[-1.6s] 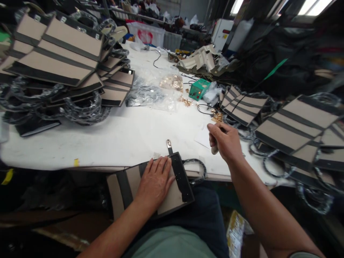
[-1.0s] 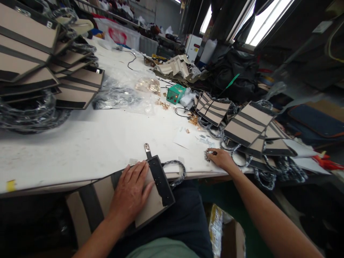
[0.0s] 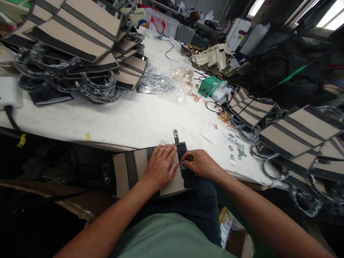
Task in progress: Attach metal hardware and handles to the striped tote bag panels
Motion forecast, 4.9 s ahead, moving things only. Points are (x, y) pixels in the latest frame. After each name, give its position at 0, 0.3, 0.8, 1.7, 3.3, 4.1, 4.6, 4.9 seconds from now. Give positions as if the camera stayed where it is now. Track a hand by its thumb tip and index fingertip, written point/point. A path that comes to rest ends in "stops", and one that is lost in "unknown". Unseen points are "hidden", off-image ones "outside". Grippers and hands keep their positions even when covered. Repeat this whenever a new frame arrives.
awl-like hand tool: (191, 158) (190, 160) (193, 166) (193, 164) (242, 129) (185, 144) (186, 145) (189, 146)
narrow slotted metal plate: hidden hidden hidden hidden (234, 127) (178, 148) stops
right hand: (186, 162)/(182, 162) (185, 163)/(182, 162) (186, 166)/(183, 164) (186, 168)/(183, 162) (236, 132)/(234, 132) (182, 149)/(178, 150) (181, 149)/(182, 149) (183, 150)/(181, 149)

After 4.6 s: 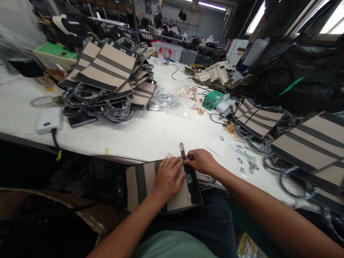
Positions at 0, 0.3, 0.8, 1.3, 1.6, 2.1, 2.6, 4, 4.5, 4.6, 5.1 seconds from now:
striped tote bag panel with handle: (163, 186) (164, 188) (165, 186) (165, 185) (165, 185) (165, 185) (165, 185) (175, 195) (165, 186) (166, 185) (165, 190)
awl-like hand tool: (191, 158) (193, 158) (195, 161) (194, 160) (196, 159) (195, 159) (196, 163) hidden (198, 151) (197, 151) (191, 151)
narrow slotted metal plate: (184, 161) (185, 161) (186, 161) (186, 161) (186, 161) (185, 162) (184, 162) (193, 169) (185, 160) stops
left hand: (183, 173)/(184, 161) (185, 164)/(186, 162) (185, 163)/(186, 160) (184, 163)/(186, 161) (184, 165)/(184, 159) (181, 164)/(183, 161) (182, 164)/(183, 162) (190, 172)/(187, 171) (184, 161)/(184, 162) (184, 161)/(183, 162) (181, 160)/(177, 158)

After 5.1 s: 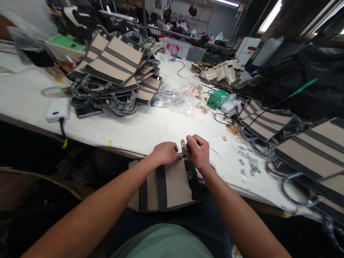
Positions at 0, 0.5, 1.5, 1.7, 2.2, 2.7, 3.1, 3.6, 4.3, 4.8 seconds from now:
awl-like hand tool: (192, 148) (199, 146) (184, 148) (188, 149) (188, 149) (198, 152) (201, 152) (201, 151) (206, 152) (206, 165)
right hand: (188, 137)/(189, 149) (203, 131)/(201, 145) (176, 143)/(182, 154) (187, 137)/(189, 149) (191, 138)/(193, 151) (198, 139)/(198, 151) (198, 139)/(199, 152) (197, 139)/(199, 151) (206, 137)/(206, 148) (217, 151)/(216, 162)

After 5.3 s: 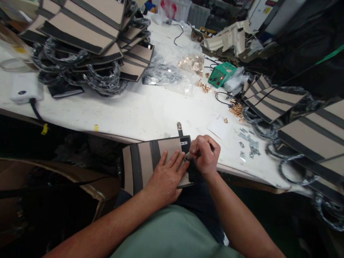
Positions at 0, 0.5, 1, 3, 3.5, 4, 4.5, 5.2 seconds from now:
striped tote bag panel with handle: (160, 166) (158, 167) (156, 169) outside (203, 189) (207, 181) (207, 175) (205, 182)
awl-like hand tool: (199, 151) (188, 158) (192, 155) hidden (193, 142) (223, 154) (207, 156) (182, 141)
square metal backing plate: (187, 159) (187, 159) (187, 159) (203, 231) (184, 168) (187, 159) stops
narrow slotted metal plate: (184, 143) (184, 143) (184, 143) hidden (175, 184) (178, 173) stops
left hand: (183, 186)/(190, 162) (182, 186)/(188, 165) (180, 188)/(187, 166) outside/(201, 215) (182, 174)/(184, 171) (187, 160)/(183, 162) (188, 157)/(183, 160) (185, 158)/(183, 161)
right hand: (200, 138)/(201, 151) (176, 150)/(184, 163) (192, 144)/(195, 159) unknown

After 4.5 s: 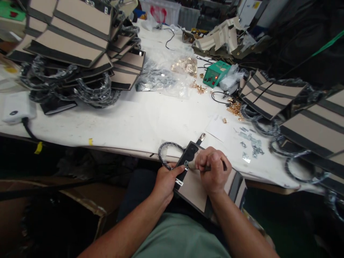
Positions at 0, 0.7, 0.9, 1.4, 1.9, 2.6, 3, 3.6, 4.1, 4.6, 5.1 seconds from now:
striped tote bag panel with handle: (209, 183) (207, 192) (205, 193) (209, 192) (214, 195) (217, 192) (217, 189) (218, 190) (218, 193) (216, 188) (213, 190)
awl-like hand tool: (205, 166) (177, 152) (187, 162) (207, 166) (206, 161) (207, 163) (203, 163) (220, 169) (263, 151) (265, 137) (265, 133)
narrow slotted metal plate: hidden hidden hidden hidden hidden hidden hidden hidden hidden (254, 138) (254, 131)
left hand: (187, 166)/(183, 168) (184, 168)/(182, 170) (183, 169)/(181, 172) (185, 171)/(182, 172) (185, 175)/(183, 171) (193, 167)/(195, 150) (194, 164)/(197, 149) (195, 164)/(198, 149) (194, 166)/(197, 150) stops
right hand: (213, 154)/(208, 167) (163, 148)/(175, 161) (177, 152)/(185, 166) (204, 153)/(203, 166) (200, 158)/(197, 153) (203, 158)/(201, 152) (202, 161)/(199, 152) (200, 162)/(199, 154) (255, 150)/(251, 147) (258, 140)/(256, 141) (257, 135)/(254, 133)

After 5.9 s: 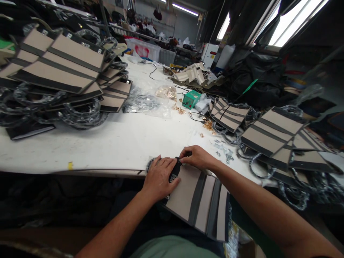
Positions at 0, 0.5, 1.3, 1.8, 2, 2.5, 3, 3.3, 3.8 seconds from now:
awl-like hand tool: (189, 153) (186, 155) (185, 158) (185, 157) (186, 157) (187, 157) (205, 155) (198, 157) (189, 156)
left hand: (178, 178)/(179, 161) (178, 178)/(178, 162) (178, 177)/(178, 161) (177, 162)/(174, 160) stops
right hand: (182, 161)/(181, 160) (179, 163)/(177, 163) (181, 163)/(178, 161) (181, 164)/(181, 161) (182, 164)/(181, 161) (184, 163)/(182, 161) (208, 139)/(207, 146) (208, 144)/(205, 152) (188, 141)/(188, 154)

